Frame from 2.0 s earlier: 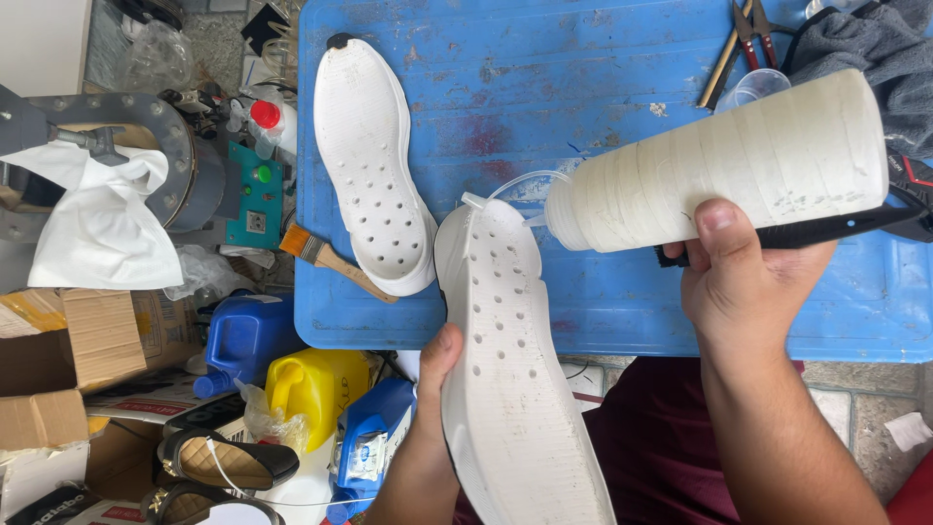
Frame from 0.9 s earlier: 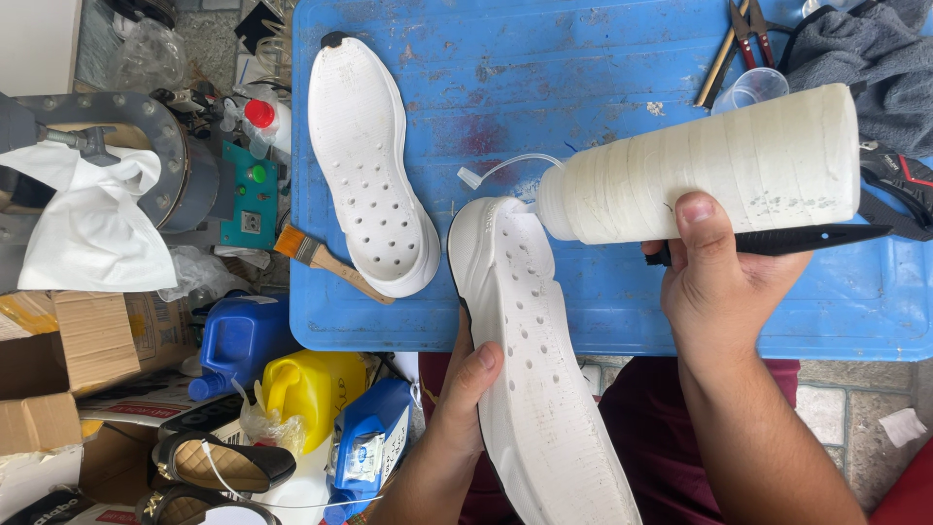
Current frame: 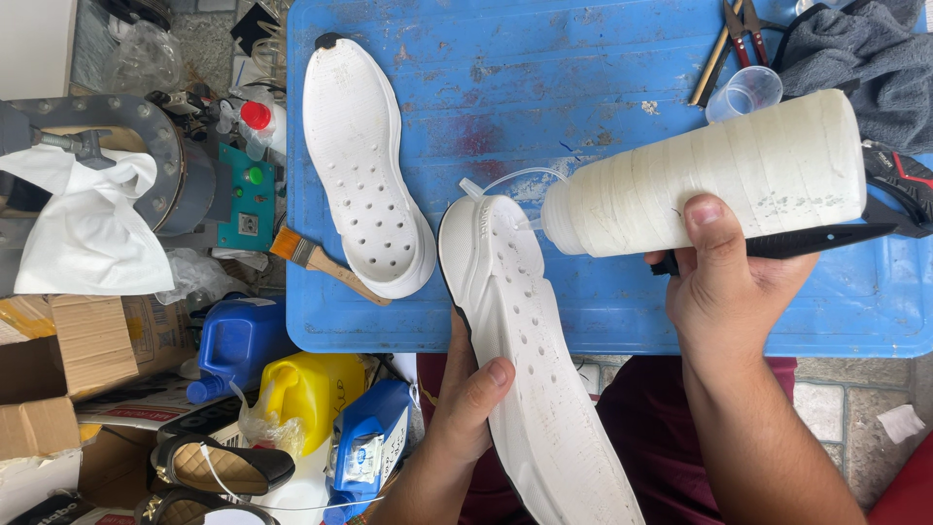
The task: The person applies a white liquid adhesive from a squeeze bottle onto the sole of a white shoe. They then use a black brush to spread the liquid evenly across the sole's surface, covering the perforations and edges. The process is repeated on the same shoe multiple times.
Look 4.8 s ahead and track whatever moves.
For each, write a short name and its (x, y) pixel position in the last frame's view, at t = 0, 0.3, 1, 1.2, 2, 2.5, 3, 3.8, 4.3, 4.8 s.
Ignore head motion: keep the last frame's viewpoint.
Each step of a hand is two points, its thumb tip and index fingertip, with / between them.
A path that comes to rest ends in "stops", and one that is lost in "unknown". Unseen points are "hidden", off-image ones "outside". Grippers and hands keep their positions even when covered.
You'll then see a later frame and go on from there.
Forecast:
white perforated shoe sole: (534, 373) (537, 373) (532, 355) (529, 351) (526, 362) (502, 359) (501, 349) (497, 336) (491, 321) (484, 300)
tape-wrapped squeeze bottle: (703, 181) (711, 171) (705, 182) (704, 186) (736, 193) (747, 199) (742, 215) (736, 249) (724, 264) (728, 275)
black brush: (776, 245) (782, 237) (775, 244) (772, 247) (783, 250) (828, 256) (826, 272) (814, 297) (809, 307) (813, 315)
left hand: (502, 365)/(478, 280) (508, 369)/(482, 280) (512, 363)/(478, 262) (513, 357)/(477, 261) (475, 355)/(509, 288) (439, 312)/(520, 281) (437, 308)/(519, 271) (436, 287)/(503, 259) (431, 276)/(504, 238) (422, 257)/(495, 217)
right hand: (703, 199)/(709, 197) (715, 187)/(707, 199) (713, 197)/(705, 199) (710, 199)/(706, 195) (761, 209)/(745, 185) (758, 236)/(759, 210) (750, 256)/(766, 198) (743, 285)/(762, 216) (735, 305)/(745, 234) (735, 314)/(745, 243)

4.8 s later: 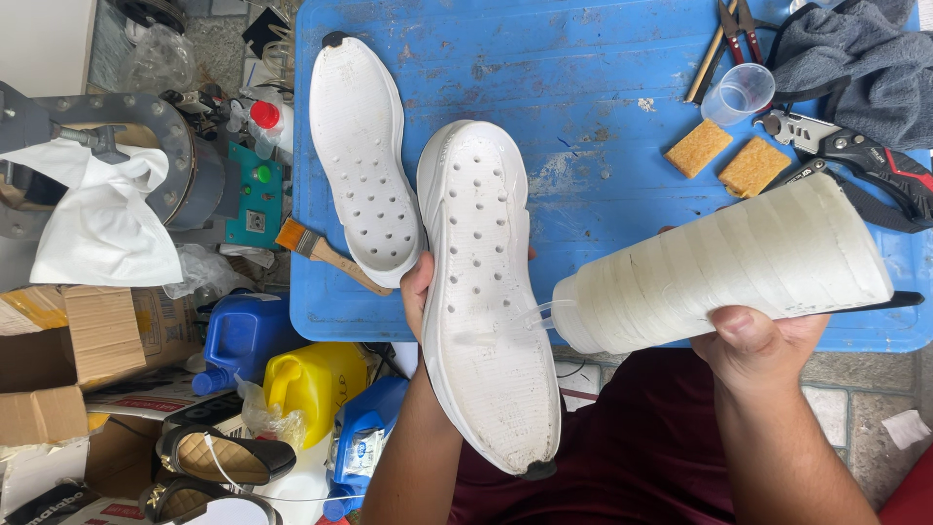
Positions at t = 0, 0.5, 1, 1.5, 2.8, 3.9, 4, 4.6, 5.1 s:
white perforated shoe sole: (484, 296) (481, 285) (468, 261) (463, 249) (480, 254) (520, 353) (525, 355) (550, 357) (550, 357)
tape-wrapped squeeze bottle: (725, 271) (725, 276) (724, 290) (722, 302) (652, 244) (643, 62) stops
black brush: (809, 311) (812, 312) (814, 321) (813, 329) (682, 291) (629, 213) (674, 216) (653, 231) (655, 246)
left hand: (423, 253)/(496, 214) (420, 249)/(490, 206) (407, 235)/(477, 186) (396, 234)/(465, 170) (418, 239)/(487, 178) (463, 318)/(524, 283) (470, 321)/(528, 287) (495, 330)/(557, 300) (497, 334)/(556, 302)
right hand: (732, 310)/(743, 240) (732, 313)/(745, 240) (734, 329)/(750, 246) (731, 346)/(745, 259) (737, 219)/(664, 212) (659, 152)/(620, 151) (717, 178)/(663, 188) (615, 233)/(628, 215) (618, 241)/(634, 226)

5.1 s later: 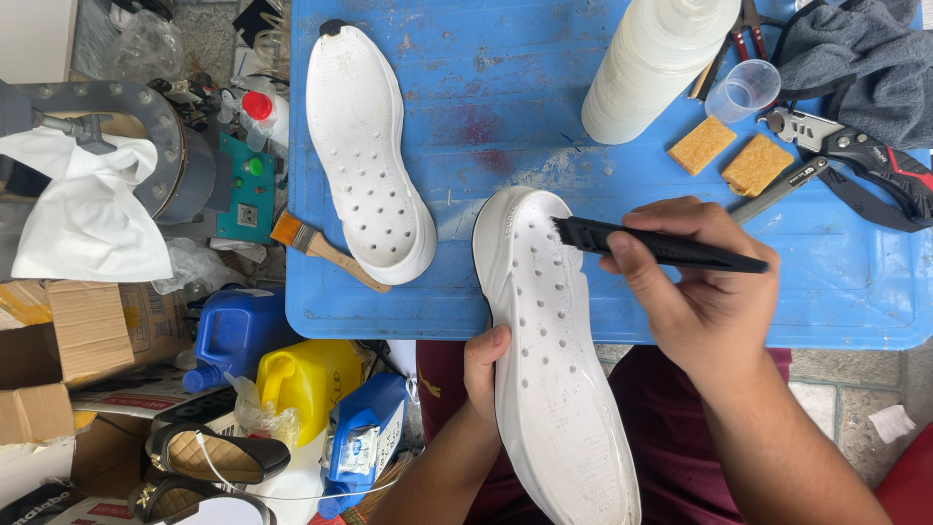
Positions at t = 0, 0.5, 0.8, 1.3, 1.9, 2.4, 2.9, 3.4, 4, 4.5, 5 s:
white perforated shoe sole: (551, 357) (551, 356) (555, 353) (558, 352) (564, 346) (561, 339) (563, 339) (557, 336) (559, 333) (554, 326) (550, 316)
black brush: (659, 246) (691, 271) (652, 267) (697, 265) (706, 306) (697, 333) (661, 292) (710, 333) (694, 317) (707, 338) (732, 320)
left hand: (498, 335)/(557, 302) (493, 338)/(557, 303) (496, 344)/(560, 310) (500, 343)/(558, 300) (503, 343)/(557, 289) (500, 333)/(546, 247) (500, 329)/(555, 280) (477, 308)/(537, 239) (480, 302)/(540, 235) (469, 297)/(528, 230) (468, 293)/(525, 222)
right hand: (622, 242)/(638, 227) (648, 259)/(673, 246) (611, 256)/(634, 241) (644, 245)/(669, 235) (646, 281)/(670, 269) (639, 323)/(659, 309) (617, 280)/(635, 268) (650, 313)/(672, 302) (647, 301)/(669, 290) (654, 322)/(676, 310) (669, 306)/(691, 292)

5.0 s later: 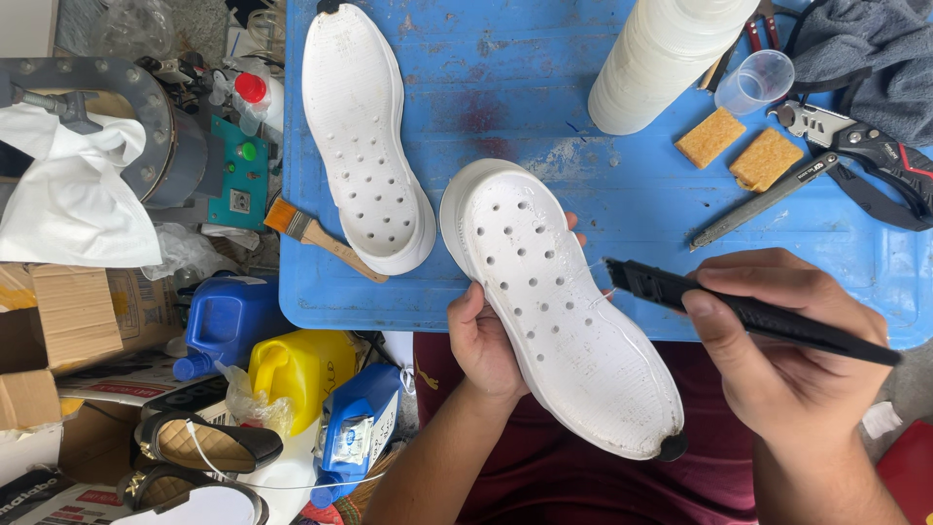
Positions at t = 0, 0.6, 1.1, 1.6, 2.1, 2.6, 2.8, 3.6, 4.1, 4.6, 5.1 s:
white perforated shoe sole: (555, 308) (557, 309) (556, 310) (559, 310) (553, 306) (546, 296) (542, 295) (512, 295) (489, 287) (480, 289) (468, 290)
black brush: (748, 314) (731, 365) (783, 370) (724, 372) (727, 369) (785, 374) (747, 375) (778, 362) (791, 339) (782, 318) (793, 341)
left hand: (471, 283)/(530, 210) (465, 279)/(526, 204) (460, 277)/(525, 201) (463, 280)/(526, 200) (453, 279)/(518, 196) (442, 278)/(498, 190) (436, 280)/(490, 192) (406, 318)/(439, 206) (393, 321)/(414, 206) (390, 328)/(404, 217) (384, 344)/(393, 226)
right hand: (681, 299)/(705, 284) (675, 356)/(694, 330) (712, 341)/(740, 323) (665, 358)/(686, 331) (674, 363)/(687, 341) (721, 343)/(742, 322) (692, 366)/(711, 339) (720, 350)/(746, 331) (725, 324)/(749, 307) (726, 313)/(747, 294) (728, 325)/(753, 311)

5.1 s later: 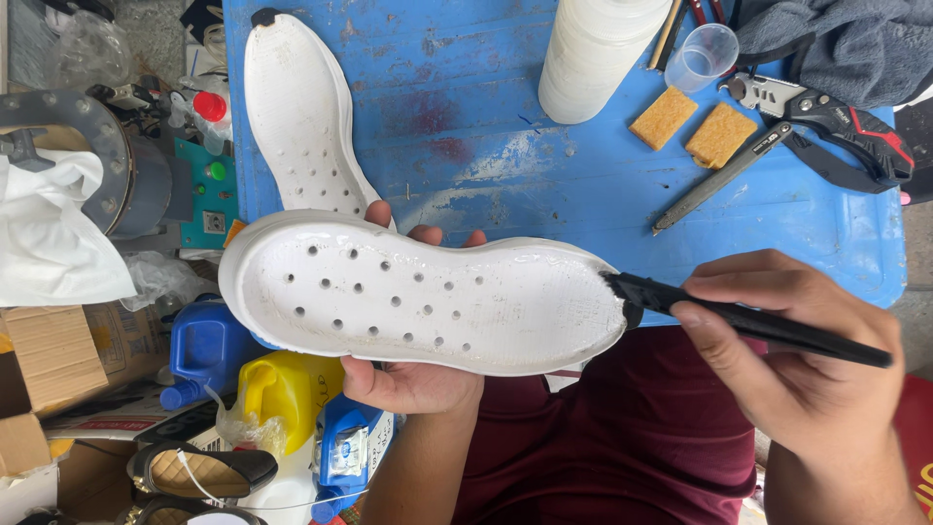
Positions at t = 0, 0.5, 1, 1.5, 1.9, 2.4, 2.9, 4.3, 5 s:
white perforated shoe sole: (426, 296) (418, 298) (426, 296) (426, 299) (438, 306) (441, 304) (430, 313) (447, 304) (456, 303)
black brush: (745, 318) (747, 324) (698, 309) (627, 340) (618, 362) (623, 357) (690, 336) (629, 326) (647, 341)
left hand: (343, 360)/(342, 239) (334, 363)/(330, 244) (345, 355)/(348, 237) (348, 361)/(345, 235) (356, 372)/(355, 246) (360, 373)/(356, 249) (361, 387)/(338, 270) (371, 374)/(354, 255) (376, 352)/(376, 234)
right hand: (682, 307)/(705, 291) (684, 301)/(708, 289) (646, 317)/(663, 290) (593, 342)/(603, 309) (566, 359)/(583, 328) (571, 357)/(591, 326) (643, 319)/(673, 299) (590, 325)/(605, 299) (593, 331)/(620, 304)

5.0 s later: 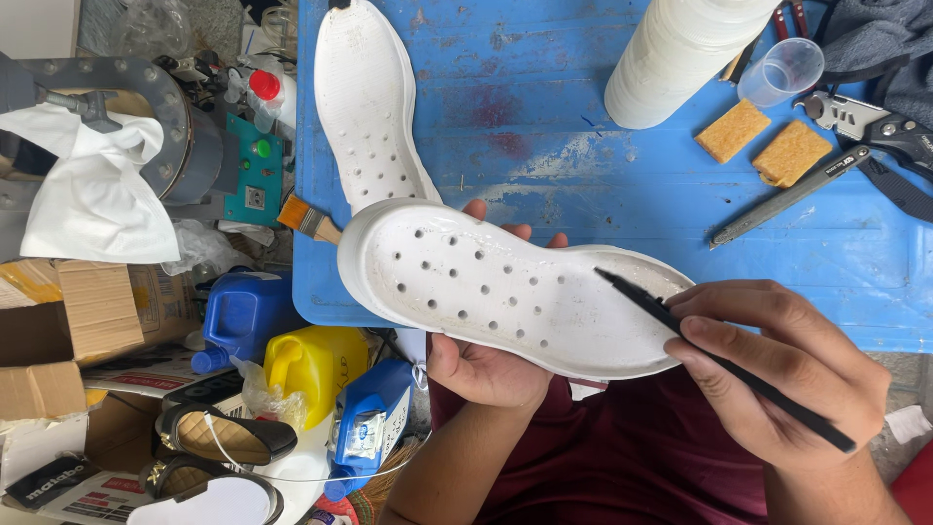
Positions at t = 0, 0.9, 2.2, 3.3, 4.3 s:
white perforated shoe sole: (515, 296) (541, 285) (490, 290) (351, 306) (394, 325)
tape-wrapped squeeze bottle: (682, 48) (682, 48) (682, 48) (682, 48) (785, 102)
black brush: (720, 356) (766, 357) (911, 302) (628, 152) (795, 201)
left hand: (433, 335)/(441, 219) (469, 301)/(516, 226) (435, 354)/(414, 244) (356, 390)/(323, 252) (398, 419)/(289, 294)
right hand: (659, 340)/(695, 315) (711, 344)/(741, 323) (915, 302)/(920, 299) (774, 47)/(612, 61) (706, 164)/(797, 80)

